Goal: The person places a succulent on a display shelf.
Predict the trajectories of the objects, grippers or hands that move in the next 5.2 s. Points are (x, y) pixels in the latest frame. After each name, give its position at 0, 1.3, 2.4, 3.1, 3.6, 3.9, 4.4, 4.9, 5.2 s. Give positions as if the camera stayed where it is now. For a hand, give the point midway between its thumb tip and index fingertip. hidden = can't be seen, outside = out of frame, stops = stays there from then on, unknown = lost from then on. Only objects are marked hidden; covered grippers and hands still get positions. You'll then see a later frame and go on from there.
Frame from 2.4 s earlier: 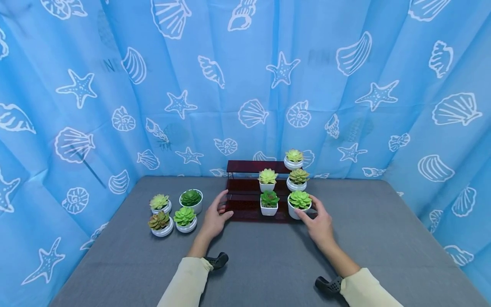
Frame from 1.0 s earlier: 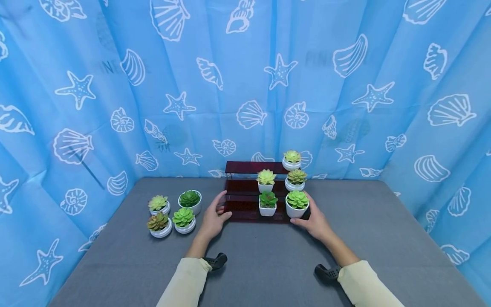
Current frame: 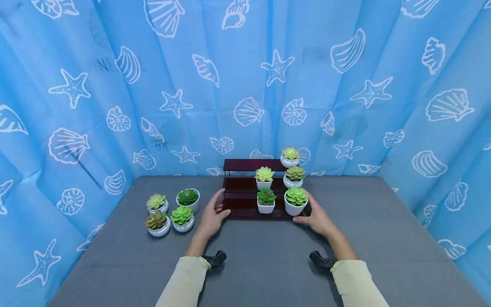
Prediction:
left hand: (231, 200) (228, 203) (196, 211) (170, 211) (166, 217) (162, 218) stops

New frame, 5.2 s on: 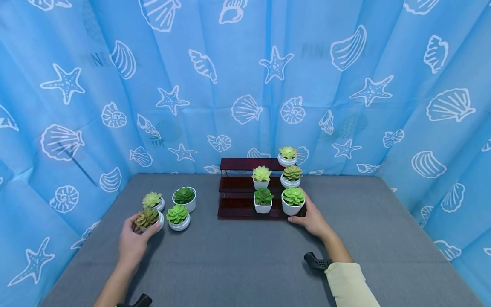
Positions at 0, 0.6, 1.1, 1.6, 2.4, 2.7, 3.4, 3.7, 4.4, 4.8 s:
reddish-brown succulent in ribbed white pot: (150, 221) (167, 211) (187, 206) (208, 208) (224, 205) (227, 203) stops
left hand: (154, 218) (173, 208) (192, 205) (214, 207) (229, 204) (231, 203) (233, 200) (233, 200) (230, 203) (222, 200)

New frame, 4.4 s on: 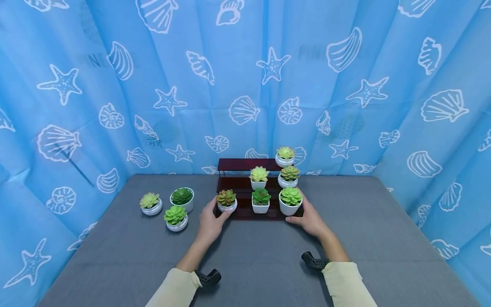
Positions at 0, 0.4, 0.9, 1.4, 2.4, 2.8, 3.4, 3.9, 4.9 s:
green succulent in ribbed white pot: (176, 218) (176, 218) (176, 218) (176, 218) (176, 219) (176, 218) (179, 220) (189, 218) (202, 207)
left hand: (228, 203) (220, 200) (202, 201) (178, 208) (176, 220) (179, 219) (183, 221) (193, 218) (207, 207)

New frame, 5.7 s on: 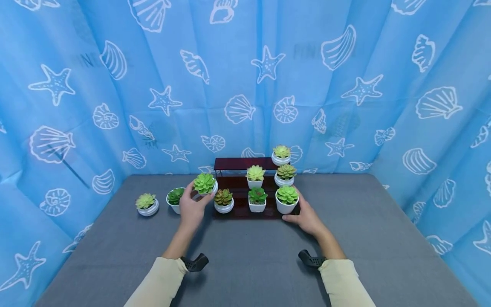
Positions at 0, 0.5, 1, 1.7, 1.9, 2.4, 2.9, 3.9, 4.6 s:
green succulent in ribbed white pot: (206, 185) (211, 177) (217, 177) (224, 177) stops
left hand: (211, 185) (214, 178) (218, 179) (221, 179) (219, 178) (213, 184) (203, 195) (180, 201) (178, 200)

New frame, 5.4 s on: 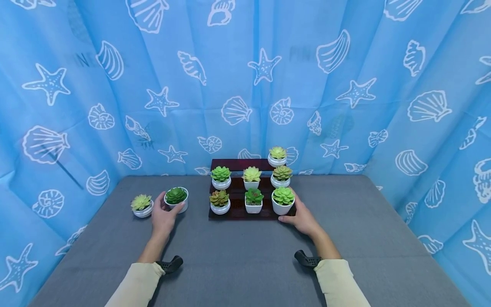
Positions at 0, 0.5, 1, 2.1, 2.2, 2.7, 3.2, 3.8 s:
dark green succulent in round white pot: (176, 199) (176, 196) (178, 193) (186, 164) (190, 163) (205, 156) (219, 154) (227, 153)
left hand: (178, 197) (177, 194) (179, 190) (188, 160) (192, 158) (207, 152) (218, 153) (228, 150)

